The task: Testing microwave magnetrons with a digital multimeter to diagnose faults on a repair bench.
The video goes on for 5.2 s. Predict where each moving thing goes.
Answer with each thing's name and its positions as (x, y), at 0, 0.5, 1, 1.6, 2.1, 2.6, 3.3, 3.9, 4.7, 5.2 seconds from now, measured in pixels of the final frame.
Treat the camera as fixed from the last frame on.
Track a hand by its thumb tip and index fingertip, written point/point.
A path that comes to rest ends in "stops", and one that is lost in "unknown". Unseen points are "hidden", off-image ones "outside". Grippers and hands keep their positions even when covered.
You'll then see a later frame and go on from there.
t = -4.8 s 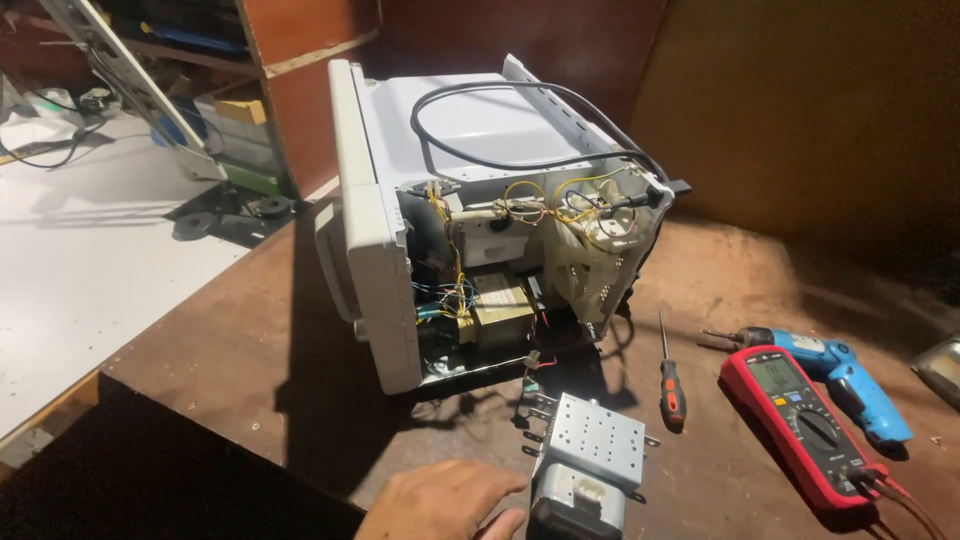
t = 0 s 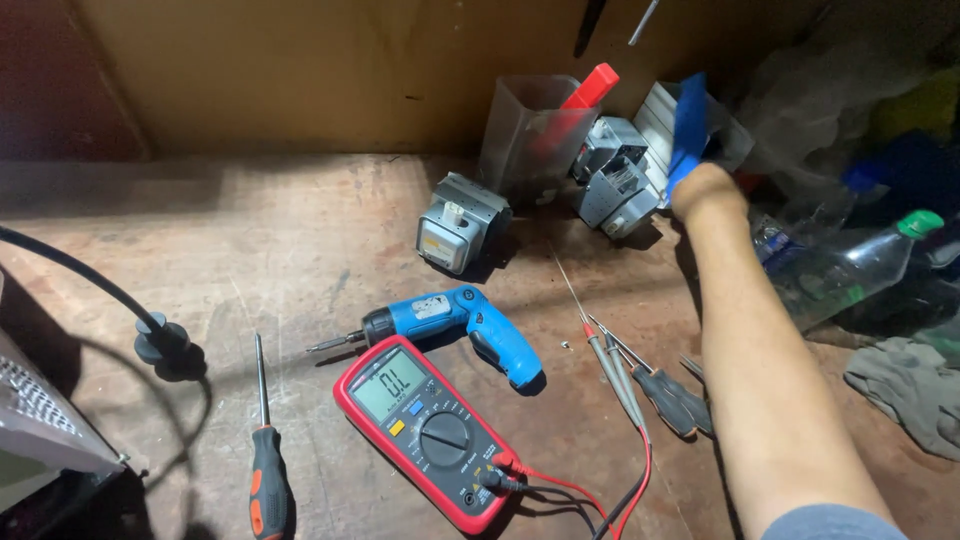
gray metal magnetron: (619, 199) (618, 196) (604, 347) outside outside outside stops
gray test probe with red tip and lead: (610, 370) (610, 370) (610, 370) (610, 370) (610, 370) (610, 370) (582, 413) outside outside outside
gray test probe with black lead: (626, 378) (626, 378) (626, 378) (626, 378) (626, 378) (626, 378) (615, 491) outside outside outside
blue strap: (689, 132) (647, 164) stops
right hand: (685, 177)/(693, 183) (604, 193)/(635, 182) (621, 351)/(587, 305) outside (473, 506)/(443, 488) (660, 422)/(644, 388) (618, 503)/(583, 430) outside outside outside

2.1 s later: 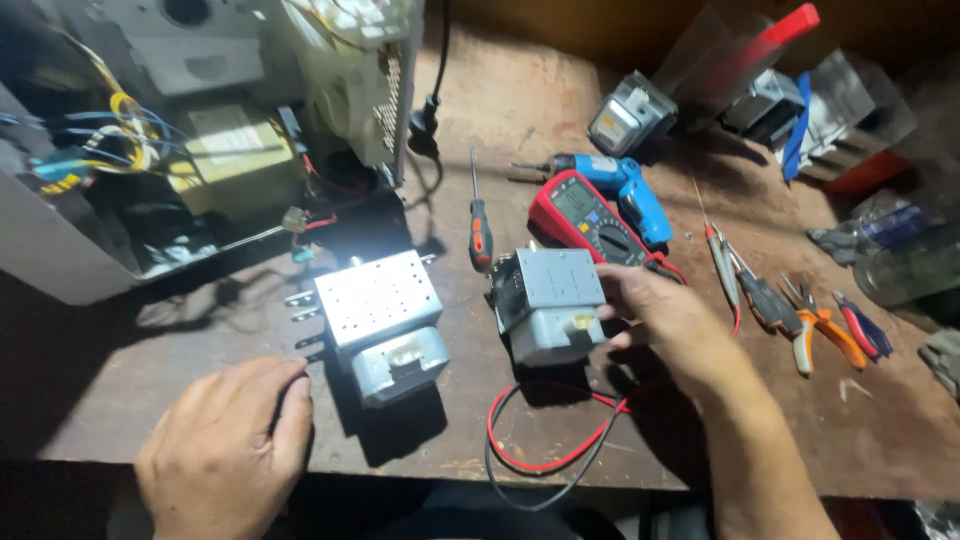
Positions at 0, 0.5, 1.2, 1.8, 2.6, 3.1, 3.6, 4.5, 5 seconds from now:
gray test probe with red tip and lead: (723, 270) (723, 270) (719, 249) (742, 308) (669, 343) (668, 342) (662, 348) stops
gray test probe with black lead: (732, 267) (732, 267) (735, 297) (528, 396) (488, 381) (489, 380) (487, 387) (499, 377) (500, 376)
left hand: (290, 370)/(297, 364) (417, 516)/(430, 488) (620, 426)/(619, 368) (560, 359)/(547, 304) (536, 357)/(539, 322) (540, 355)/(545, 320) stops
right hand: (628, 277)/(592, 277) (775, 278)/(762, 261) (736, 303)/(719, 257) (805, 354)/(744, 302) (736, 358)/(689, 333) (731, 353)/(682, 330) (711, 358)/(675, 339) (702, 358)/(664, 343) (701, 355)/(663, 343)

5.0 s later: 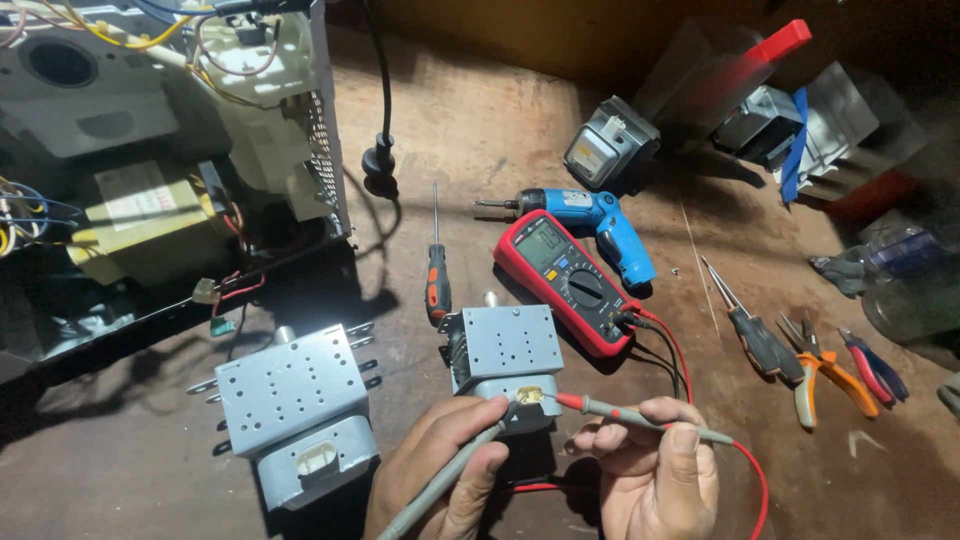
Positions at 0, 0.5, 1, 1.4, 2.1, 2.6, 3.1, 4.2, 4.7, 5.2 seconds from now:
gray test probe with red tip and lead: (639, 418) (638, 419) (638, 419) (638, 418) (637, 417) (697, 405) (633, 244) (669, 287) (680, 298) (644, 312)
left hand: (498, 447)/(504, 405) (495, 447)/(501, 405) (496, 446)/(502, 404) (496, 447)/(502, 402) (495, 446)/(500, 401) (498, 453)/(503, 403) (496, 460)/(506, 407) (503, 460)/(506, 407) (506, 466)/(511, 411) (506, 469)/(510, 410)
right hand: (687, 432)/(645, 413) (687, 433)/(645, 412) (686, 432)/(645, 411) (685, 432)/(644, 411) (683, 427)/(644, 410) (746, 408)/(697, 395) (623, 265)/(615, 253) (646, 271)/(632, 245) (661, 292)/(634, 235) (612, 301)/(603, 263)

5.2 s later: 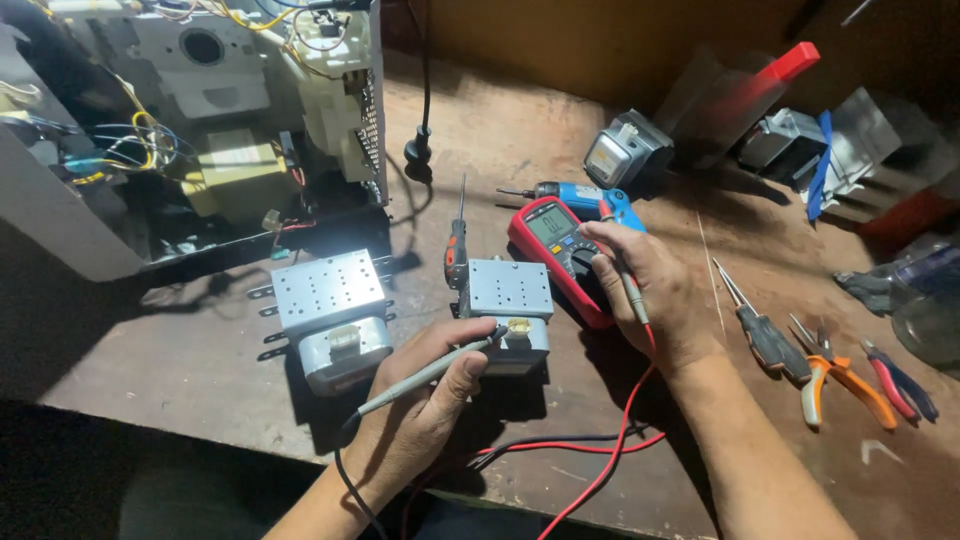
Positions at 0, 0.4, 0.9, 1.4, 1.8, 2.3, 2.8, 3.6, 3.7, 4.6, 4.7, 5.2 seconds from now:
gray test probe with red tip and lead: (626, 270) (612, 278) (612, 277) (614, 275) (623, 274) (619, 275) (629, 274) (618, 274) (617, 275) (611, 279) (622, 275) (645, 273)
right hand: (597, 258)/(591, 226) (585, 260)/(576, 236) (585, 263)/(575, 237) (588, 260)/(579, 233) (594, 260)/(587, 231) (592, 262)/(582, 236) (596, 258)/(590, 229) (589, 260)/(579, 238) (589, 260)/(579, 237) (582, 262)/(578, 237) (590, 259)/(584, 233) (616, 254)/(613, 225)

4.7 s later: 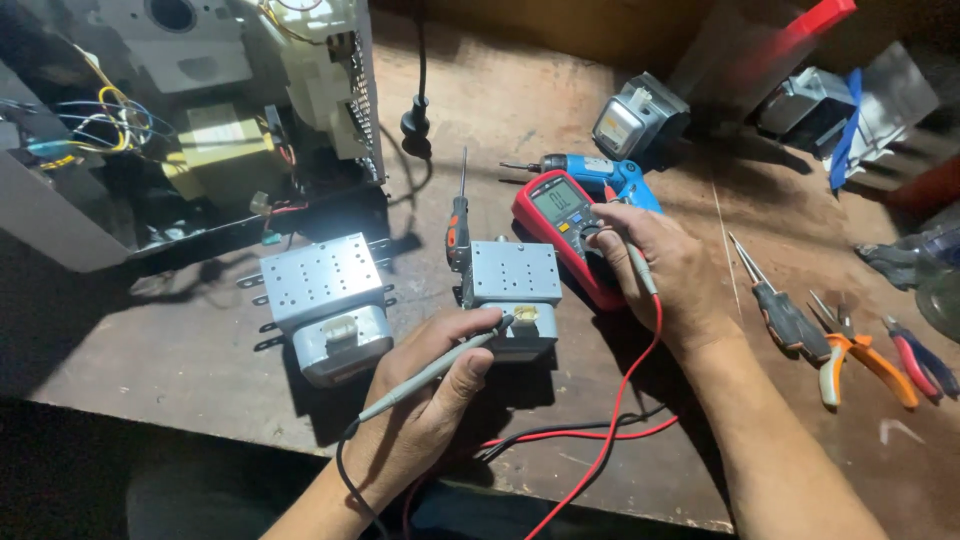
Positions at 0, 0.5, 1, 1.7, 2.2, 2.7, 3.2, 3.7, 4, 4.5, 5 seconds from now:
gray test probe with red tip and lead: (634, 255) (661, 254) (653, 252) (623, 263) (626, 263) (622, 262) (625, 263) (637, 253) (640, 252) (660, 286) (651, 324)
gray test probe with black lead: (430, 370) (432, 383) (473, 381) (495, 382) (490, 378) (484, 376) (481, 383) (476, 377) (471, 375) (451, 374) (439, 373)
left hand: (483, 356)/(497, 317) (483, 357)/(498, 323) (499, 379)/(512, 347) (500, 403)/(523, 360) (504, 398)/(519, 350) (508, 383)/(513, 347) (499, 384)/(513, 352) (496, 374)/(508, 348) (493, 369)/(506, 347) (485, 356)/(503, 339) (481, 351)/(499, 326)
right hand: (600, 239)/(594, 211) (629, 235)/(625, 202) (622, 230)/(622, 200) (595, 244)/(585, 220) (596, 240)/(589, 217) (594, 240)/(585, 219) (594, 239)/(587, 215) (607, 233)/(604, 207) (610, 233)/(609, 200) (607, 275)/(605, 252) (583, 336)/(586, 306)

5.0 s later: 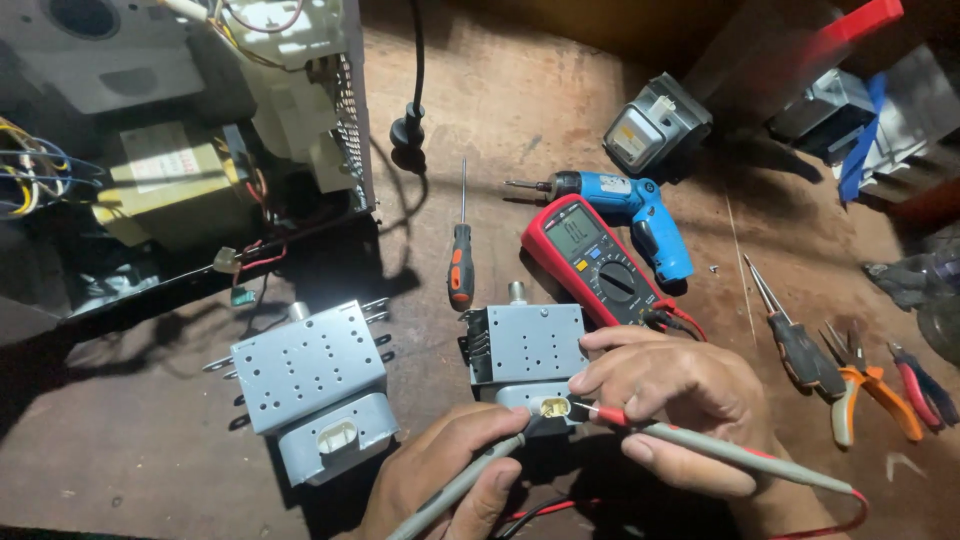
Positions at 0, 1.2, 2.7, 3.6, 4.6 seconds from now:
right hand: (628, 447)/(634, 416) (607, 433)/(622, 420) stops

